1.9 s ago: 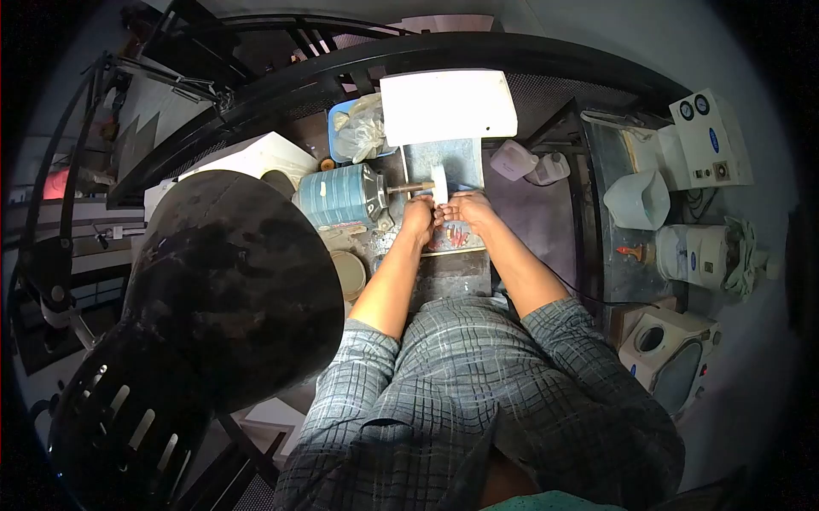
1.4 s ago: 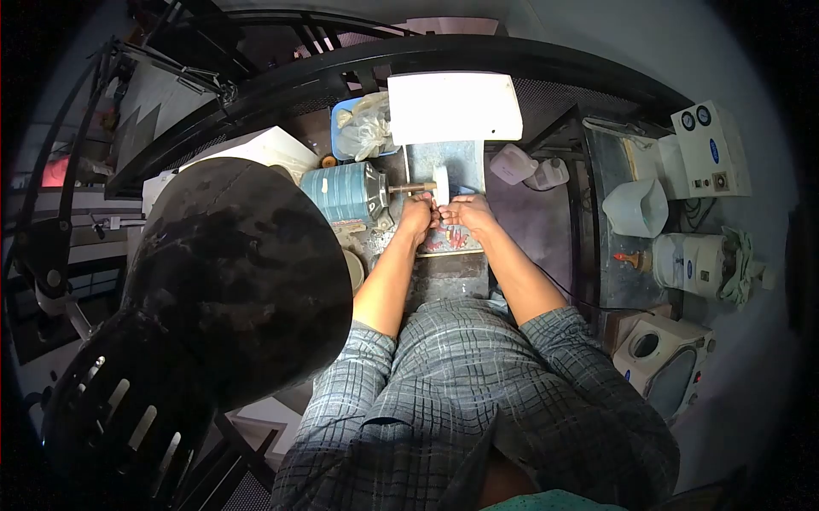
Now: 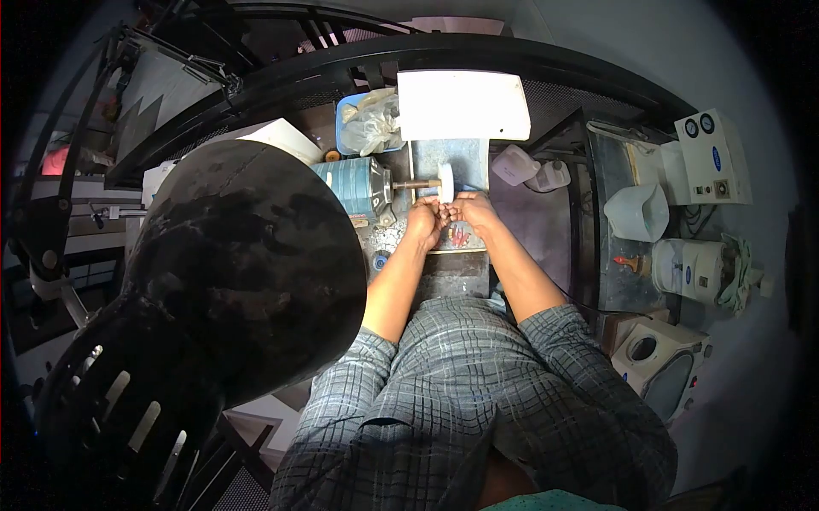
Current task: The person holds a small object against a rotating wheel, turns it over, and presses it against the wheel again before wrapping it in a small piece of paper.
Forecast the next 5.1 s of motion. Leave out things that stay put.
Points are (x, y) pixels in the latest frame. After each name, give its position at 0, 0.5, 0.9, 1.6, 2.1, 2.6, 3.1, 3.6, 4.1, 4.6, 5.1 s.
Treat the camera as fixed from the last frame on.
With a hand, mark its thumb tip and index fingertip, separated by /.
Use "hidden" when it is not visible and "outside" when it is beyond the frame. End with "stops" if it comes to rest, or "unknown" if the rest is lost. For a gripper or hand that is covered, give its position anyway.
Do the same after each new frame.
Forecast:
small pink denture piece: (443, 207) (443, 206) (443, 206) (444, 206) (431, 216) (423, 213) (416, 208) (415, 207) (414, 207) (432, 216) (446, 208)
blue polishing compound block: (468, 188) (468, 188) (468, 188) (468, 188) (462, 198) (456, 208) (451, 209) (450, 208) (449, 207) (457, 202) (464, 190)
left hand: (437, 197)/(441, 195) (438, 197)/(442, 193) (439, 200)/(443, 197) (439, 195)/(444, 195) (431, 212)/(439, 208) (423, 207)/(429, 202) (415, 201)/(423, 199) (412, 200)/(422, 196) (412, 200)/(422, 197) (432, 211)/(438, 209) (442, 206)/(449, 204)
right hand: (448, 198)/(446, 199) (449, 197)/(447, 198) (448, 200)/(446, 202) (449, 198)/(447, 199) (456, 201)/(457, 191) (449, 214)/(472, 202) (439, 210)/(464, 207) (437, 208)/(462, 205) (440, 206)/(461, 207) (461, 194)/(467, 184) (453, 205)/(451, 206)

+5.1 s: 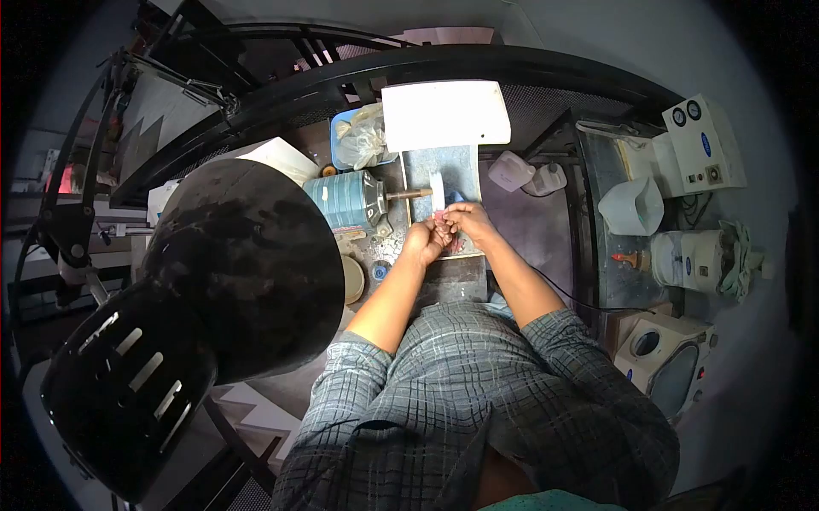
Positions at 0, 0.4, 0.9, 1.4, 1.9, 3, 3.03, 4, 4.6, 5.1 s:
left hand: (435, 214)/(442, 212) (431, 203)/(441, 200) (435, 208)/(443, 204) (428, 206)/(433, 204) (423, 193)/(430, 204) (423, 194)/(433, 203) (423, 194)/(432, 203) (428, 206)/(432, 205) stops

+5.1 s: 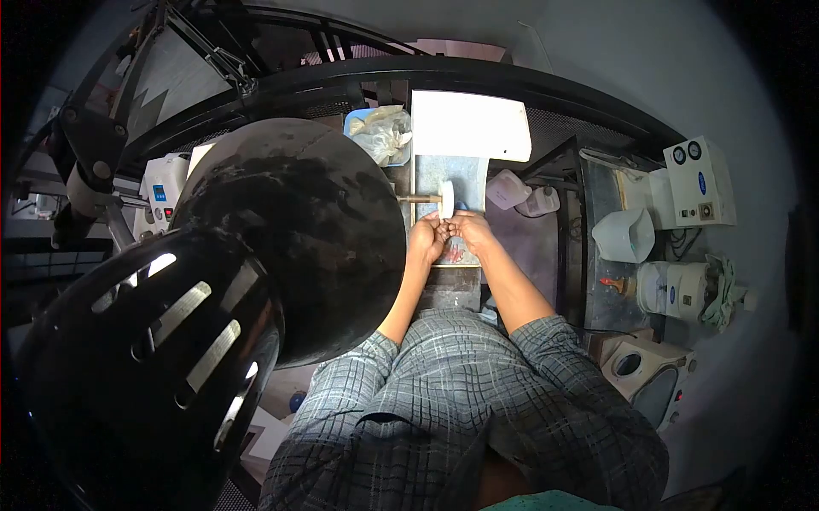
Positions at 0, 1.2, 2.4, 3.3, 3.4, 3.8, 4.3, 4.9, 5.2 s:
small pink denture piece: (444, 221) (440, 224) (439, 221) (444, 227) (445, 228) (459, 231) (453, 253) (452, 249) (443, 243)
left hand: (439, 215)/(447, 210) (434, 217)/(439, 216) (432, 205)/(440, 214) (440, 225)/(441, 228) (441, 225)/(442, 229) (428, 225)/(414, 214) (427, 200)/(401, 185) (428, 201)/(407, 187) (432, 239)/(416, 228)
right hand: (447, 213)/(444, 214) (447, 221)/(444, 222) (444, 219)/(444, 219) (452, 220)/(449, 219) (453, 222)/(450, 221) (460, 227)/(461, 229) (459, 253)/(459, 253) (457, 253)/(456, 252) (448, 247)/(446, 245)

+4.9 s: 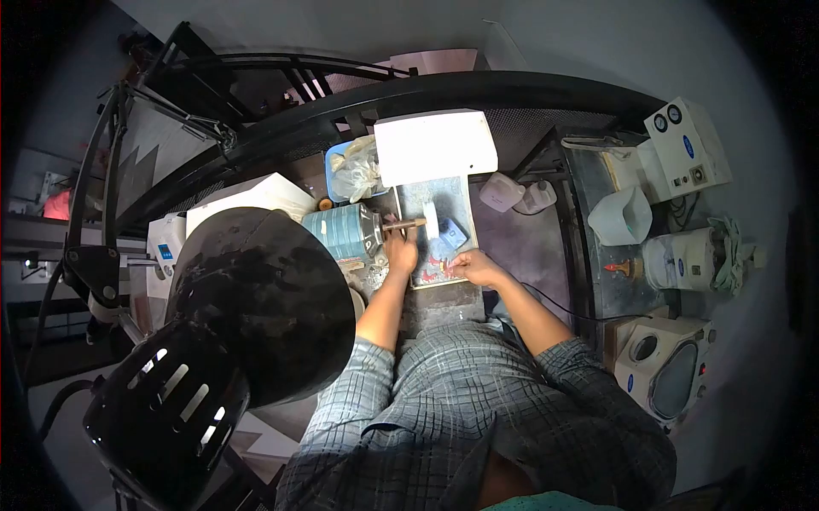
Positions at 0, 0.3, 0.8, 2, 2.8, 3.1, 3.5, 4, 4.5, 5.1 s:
small pink denture piece: (447, 266) (436, 262) (433, 253) (428, 242) (422, 245) stops
left hand: (414, 224)/(393, 213) (423, 261)/(407, 253) (444, 278)/(440, 261) (422, 232)/(428, 232) stops
right hand: (452, 269)/(451, 269) (440, 266)/(439, 264) (437, 248)/(433, 241) (435, 234)/(435, 233) (432, 240)/(429, 239) (439, 233)/(430, 235) (443, 231)/(430, 234) (441, 235)/(430, 237) (444, 229)/(432, 233) (445, 229)/(433, 234)

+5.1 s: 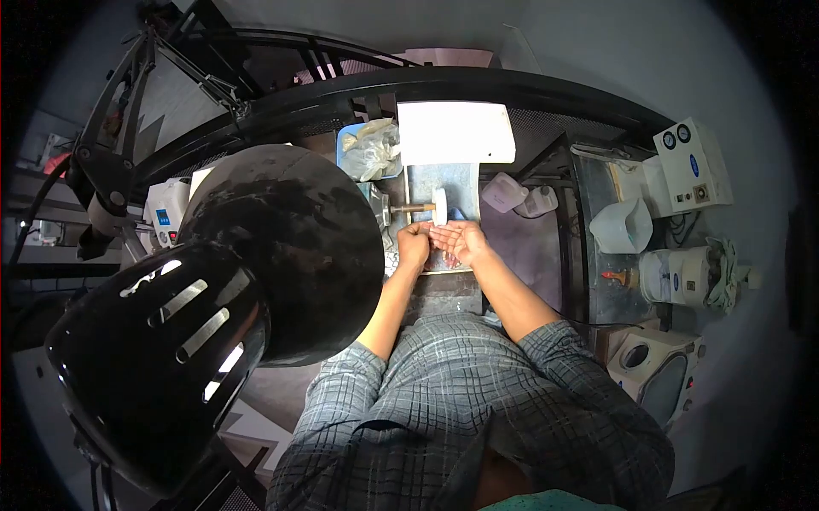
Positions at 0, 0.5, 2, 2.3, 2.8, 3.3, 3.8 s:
right hand: (453, 218)/(439, 221) (451, 219)/(438, 221) (444, 237)/(443, 235) (447, 228)/(444, 229) stops

